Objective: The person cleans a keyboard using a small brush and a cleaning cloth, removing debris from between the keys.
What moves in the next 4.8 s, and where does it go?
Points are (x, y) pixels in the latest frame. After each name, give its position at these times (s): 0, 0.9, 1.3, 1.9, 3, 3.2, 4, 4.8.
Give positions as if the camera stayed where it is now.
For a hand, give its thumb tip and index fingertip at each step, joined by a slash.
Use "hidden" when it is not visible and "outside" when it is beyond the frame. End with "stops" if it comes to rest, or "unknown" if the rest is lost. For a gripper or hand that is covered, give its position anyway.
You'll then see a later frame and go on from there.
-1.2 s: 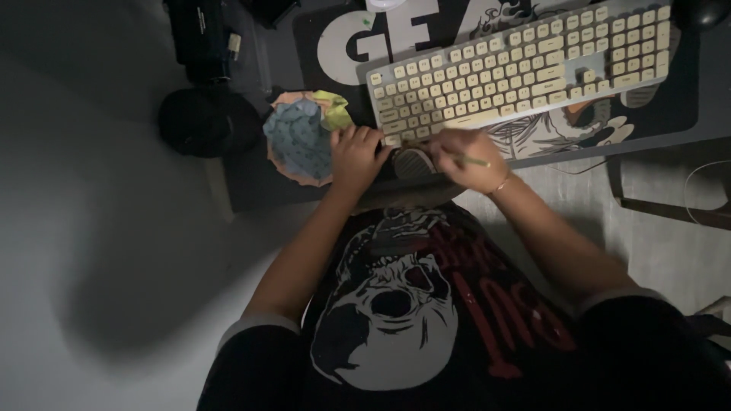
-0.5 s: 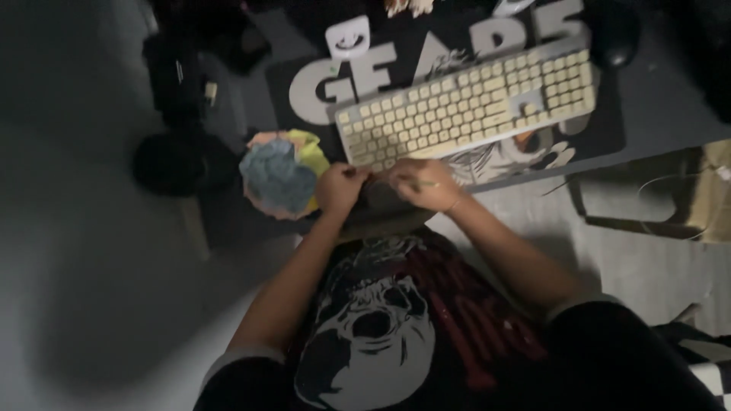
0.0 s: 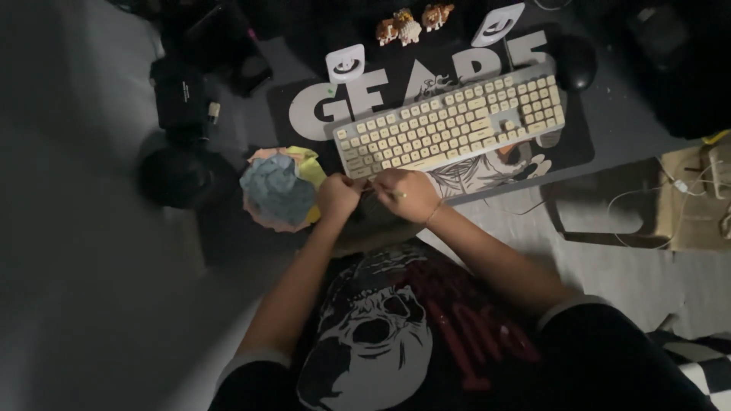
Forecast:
small brush with pale green handle: (385, 191) (370, 226) (373, 228) (385, 242) (356, 250) (323, 249) (358, 207) (440, 158)
left hand: (364, 179)/(350, 186) (366, 177)/(346, 183) (365, 174)/(348, 184) (362, 170)/(342, 180) (347, 172)/(344, 171) (347, 172)/(343, 170) (343, 172)/(339, 170) (344, 168)/(334, 160)
right hand: (377, 188)/(379, 185) (371, 197)/(373, 191) (367, 195)/(372, 189) (371, 191)/(373, 188) (397, 191)/(396, 181) (388, 193)/(382, 184) (407, 155)/(407, 156) (464, 126)/(468, 128)

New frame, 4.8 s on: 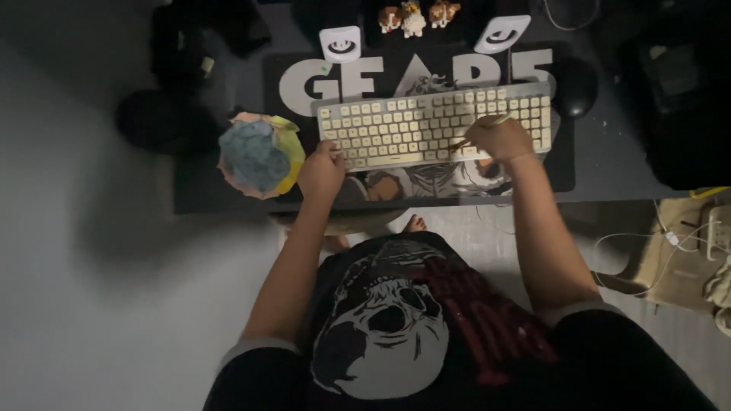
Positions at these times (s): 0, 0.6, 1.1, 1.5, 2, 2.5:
small brush with pale green handle: (479, 132) (533, 122) (436, 98) (449, 100) stops
left hand: (342, 155)/(333, 146) (361, 148)/(356, 142) (383, 142)/(374, 146) (388, 126)/(414, 108) (415, 89)/(403, 64) (423, 86)/(409, 55)
right hand: (468, 132)/(470, 136) (505, 128)/(505, 128) (421, 131)/(420, 117) (404, 126)/(400, 103) (431, 119)/(400, 114) (441, 104)/(410, 86)

